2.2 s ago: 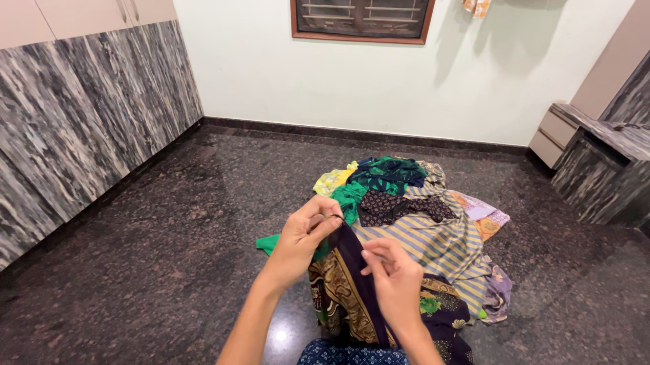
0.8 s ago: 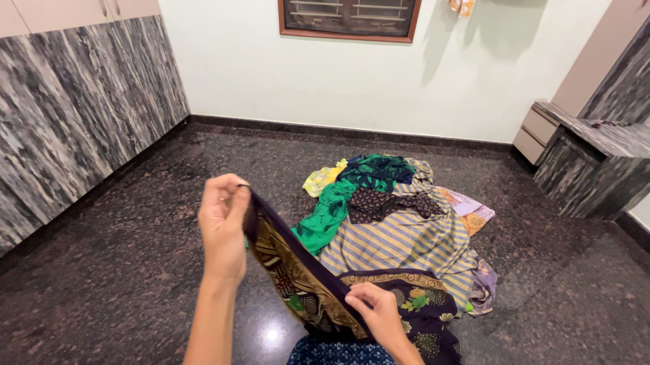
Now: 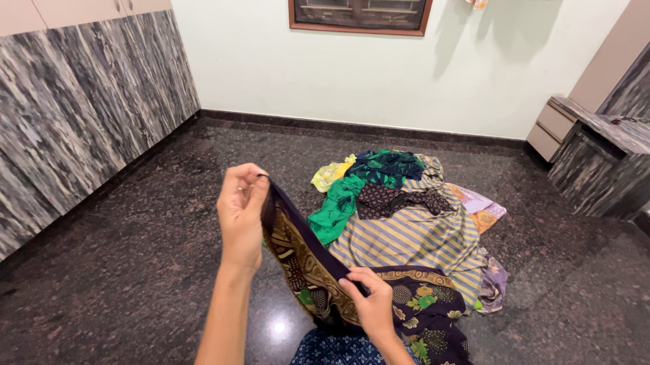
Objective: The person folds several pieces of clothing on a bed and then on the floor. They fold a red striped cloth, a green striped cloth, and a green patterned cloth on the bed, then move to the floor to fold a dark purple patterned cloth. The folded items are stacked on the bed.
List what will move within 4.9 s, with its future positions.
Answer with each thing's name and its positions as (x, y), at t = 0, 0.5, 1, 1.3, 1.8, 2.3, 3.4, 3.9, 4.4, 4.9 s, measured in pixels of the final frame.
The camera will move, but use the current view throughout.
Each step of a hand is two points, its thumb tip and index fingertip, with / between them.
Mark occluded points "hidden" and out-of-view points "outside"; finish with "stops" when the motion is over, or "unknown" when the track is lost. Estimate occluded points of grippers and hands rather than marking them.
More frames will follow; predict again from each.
dark purple patterned cloth with gold border: (323, 286) (326, 276) (336, 269) (320, 273) (343, 299) (349, 303) (332, 307) (322, 305) (316, 305) (316, 307)
left hand: (265, 178)/(262, 176) (226, 175)/(223, 172) (201, 173)/(200, 167) (197, 188)/(197, 185) (335, 244)/(337, 241) (332, 249)/(331, 251) (305, 270)/(305, 271) (287, 262)/(286, 261) (282, 260)/(281, 258) (274, 258)/(275, 257)
right hand: (343, 283)/(349, 278) (385, 255)/(386, 252) (408, 227)/(402, 221) (412, 234)/(404, 236) (351, 253)/(349, 258) (379, 295)/(378, 282) (361, 319)/(365, 318) (360, 339)/(364, 335) (349, 317)/(353, 308) (355, 311)/(359, 304)

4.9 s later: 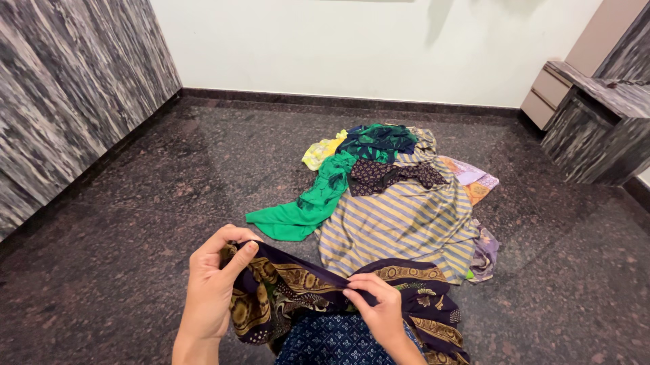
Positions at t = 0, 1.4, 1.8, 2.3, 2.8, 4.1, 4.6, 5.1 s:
dark purple patterned cloth with gold border: (305, 292) (302, 292) (345, 294) (299, 277) (308, 286) (277, 297) stops
left hand: (255, 245)/(256, 244) (216, 232)/(211, 219) (347, 271)/(349, 270) (196, 218)/(201, 216) (200, 238)/(197, 231) (216, 240)/(215, 235) (214, 238)/(214, 232) (204, 235)/(205, 230)
right hand: (347, 292)/(350, 285) (394, 277)/(384, 274) (354, 266)/(346, 265) (401, 292)/(397, 277) (423, 324)/(420, 320) (350, 287)/(353, 281) (354, 289)/(353, 284) (334, 298)/(339, 292)

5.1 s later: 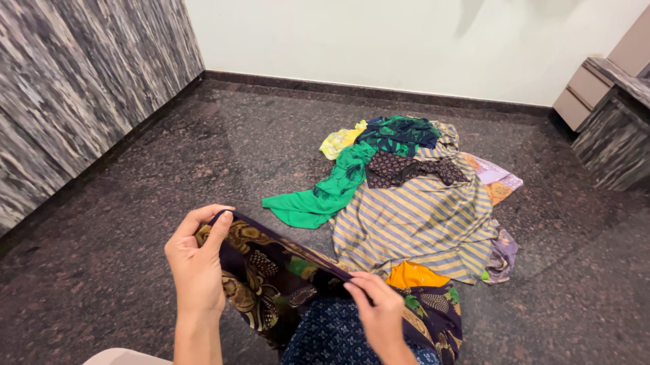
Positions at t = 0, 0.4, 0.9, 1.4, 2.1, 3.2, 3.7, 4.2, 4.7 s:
dark purple patterned cloth with gold border: (289, 279) (290, 276) (296, 271) (309, 280) (326, 265) (296, 278) (294, 274) (299, 272) (293, 273)
left hand: (226, 215)/(227, 210) (225, 218)/(224, 212) (229, 221)/(228, 215) (253, 225)/(251, 208) (270, 196)/(270, 194) (261, 207)/(260, 207) (264, 207)/(262, 207) (271, 206)/(271, 206) (267, 205)/(266, 204)
right hand: (348, 287)/(353, 281) (374, 279)/(374, 276) (381, 264)/(382, 257) (357, 251)/(353, 254) (382, 252)/(385, 245) (333, 277)/(342, 258) (341, 252)/(344, 240) (350, 261)/(344, 257) (335, 284)/(343, 274)

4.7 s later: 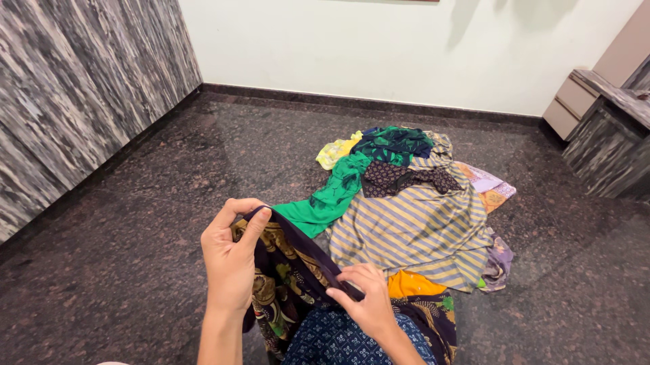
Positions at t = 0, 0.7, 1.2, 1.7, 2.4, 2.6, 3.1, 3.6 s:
dark purple patterned cloth with gold border: (292, 279) (305, 267) (311, 266) (317, 283) (354, 273) (337, 262) (335, 272) (302, 285)
left hand: (268, 212)/(267, 210) (206, 200)/(202, 197) (203, 203)/(203, 201) (238, 207)/(237, 195) (336, 220)/(342, 223) (221, 195)/(230, 194) (165, 200)/(169, 197) (236, 204)/(239, 201)
right hand: (334, 291)/(342, 281) (407, 251)/(406, 246) (425, 240)/(429, 234) (397, 245)/(388, 245) (405, 251)/(408, 236) (463, 262)/(469, 249) (576, 284)/(575, 271) (386, 289)/(388, 272)

